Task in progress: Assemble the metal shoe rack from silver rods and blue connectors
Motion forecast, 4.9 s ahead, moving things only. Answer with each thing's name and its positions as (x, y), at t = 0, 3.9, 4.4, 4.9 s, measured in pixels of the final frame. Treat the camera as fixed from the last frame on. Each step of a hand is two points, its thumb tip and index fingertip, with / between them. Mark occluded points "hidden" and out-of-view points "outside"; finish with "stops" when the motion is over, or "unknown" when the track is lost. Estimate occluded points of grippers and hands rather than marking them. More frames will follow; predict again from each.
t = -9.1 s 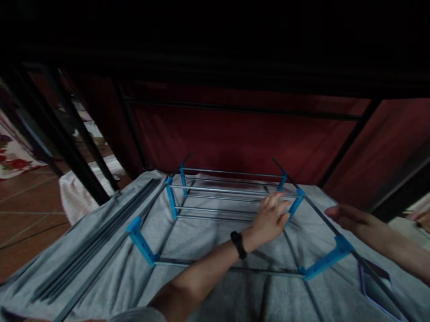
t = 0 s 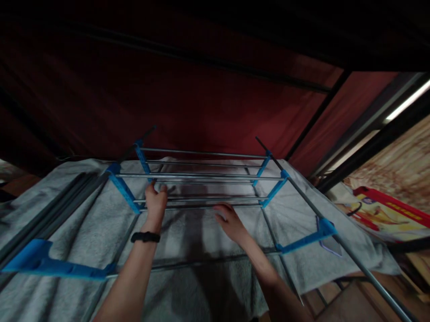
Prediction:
silver metal rod: hidden hidden outside (186, 268)

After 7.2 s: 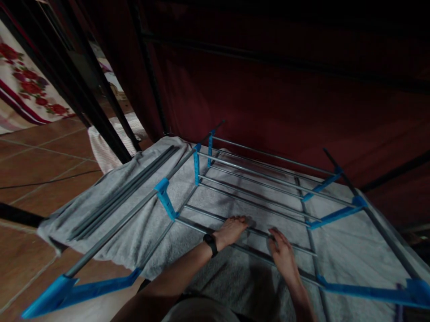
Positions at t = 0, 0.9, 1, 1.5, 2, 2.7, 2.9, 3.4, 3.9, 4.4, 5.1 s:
left hand: (243, 229)/(247, 232) (235, 227)/(239, 227) (235, 227)/(239, 227) (234, 227)/(239, 226) (234, 226)/(240, 227) (234, 226)/(241, 227) (234, 226)/(240, 227) (218, 219)/(225, 218) (209, 212)/(216, 209) (207, 213)/(214, 208) (201, 212)/(205, 205)
right hand: (272, 240)/(268, 231) (268, 240)/(265, 234) (267, 239)/(264, 234) (267, 239)/(264, 233) (267, 238)/(264, 234) (267, 237)/(264, 233) (267, 237)/(263, 234) (269, 238)/(266, 235) (266, 236)/(262, 233) (261, 237)/(256, 232) (258, 233)/(253, 231)

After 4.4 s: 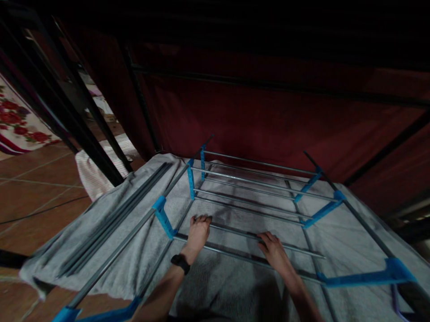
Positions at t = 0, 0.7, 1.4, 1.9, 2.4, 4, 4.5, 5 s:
silver metal rod: (251, 235) (251, 235) (251, 233) (252, 219) (255, 204) (245, 196) (243, 190) (241, 191)
left hand: (206, 226)/(212, 221) (200, 226)/(203, 219) (196, 222)/(198, 216) (194, 202)/(192, 200) (198, 184)/(196, 184) (215, 189)/(215, 190) (280, 203)/(281, 200) (305, 216)/(310, 215)
right hand: (261, 243)/(256, 239) (258, 240)/(253, 238) (260, 238)/(256, 237) (258, 224)/(255, 222) (258, 208)/(255, 205) (254, 199)/(251, 198) unknown

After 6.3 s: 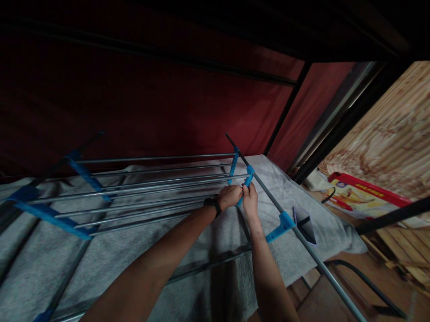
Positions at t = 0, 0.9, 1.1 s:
right hand: (245, 187)/(242, 183) (250, 183)/(245, 185) (252, 179)/(247, 183)

